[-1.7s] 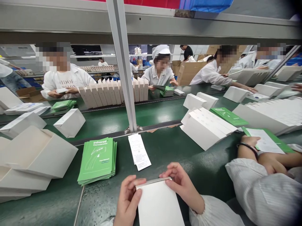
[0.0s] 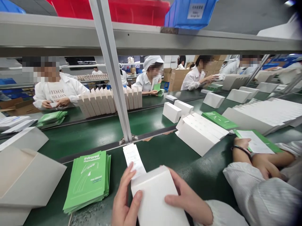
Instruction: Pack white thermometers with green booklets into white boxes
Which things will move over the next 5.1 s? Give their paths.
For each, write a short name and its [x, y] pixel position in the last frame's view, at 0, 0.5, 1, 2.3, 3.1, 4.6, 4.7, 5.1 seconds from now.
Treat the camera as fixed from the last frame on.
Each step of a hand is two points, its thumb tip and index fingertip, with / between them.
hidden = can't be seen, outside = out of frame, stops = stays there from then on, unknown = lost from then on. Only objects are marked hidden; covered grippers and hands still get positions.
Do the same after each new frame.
white cardboard box: [158, 200] [144, 117] [140, 113] [90, 129] stops
green booklet: [87, 180] [87, 180] [87, 180] [87, 180] [91, 178] hidden [103, 167] [130, 178]
white instruction leaflet: [134, 159] [134, 159] [134, 159] [134, 159] [135, 166] [141, 160] [144, 159] [140, 176]
right hand: [169, 197]/[162, 166] [155, 114]/[155, 113] [146, 113]/[140, 116] [154, 140]/[153, 139] [131, 154]/[134, 147] [137, 143]/[143, 144] [141, 142]/[146, 143] [137, 154]/[141, 153]

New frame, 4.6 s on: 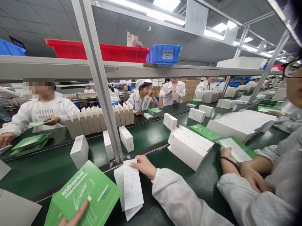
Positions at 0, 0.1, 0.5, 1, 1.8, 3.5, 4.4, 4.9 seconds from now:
green booklet: hidden [89, 200] [120, 211] [129, 211] [132, 210] [135, 211] hidden hidden
white instruction leaflet: [133, 184] [135, 182] [128, 205] [123, 212] [126, 214] [127, 207] hidden hidden
row of open white boxes: [17, 208] [17, 208] [17, 208] [17, 208] [17, 208] [17, 208] [17, 208] outside
right hand: [129, 165]/[135, 165] [132, 162]/[138, 164] [128, 177]/[132, 176] [129, 182]/[128, 181] [131, 182]/[134, 185] [133, 183]/[133, 185] unknown

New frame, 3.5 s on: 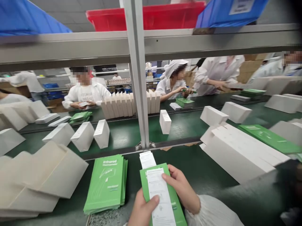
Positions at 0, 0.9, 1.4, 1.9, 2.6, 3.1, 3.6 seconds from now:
green booklet: [161, 198] hidden hidden [161, 192] [167, 201] [170, 198] [173, 199]
white instruction leaflet: [160, 197] hidden hidden [160, 194] [165, 205] [169, 202] [171, 203]
row of open white boxes: [35, 182] [35, 182] [20, 185] [28, 187] [9, 195] [25, 187] [25, 187]
left hand: [159, 194]/[157, 184] outside outside outside outside [75, 214]/[84, 201] [97, 195]/[94, 185]

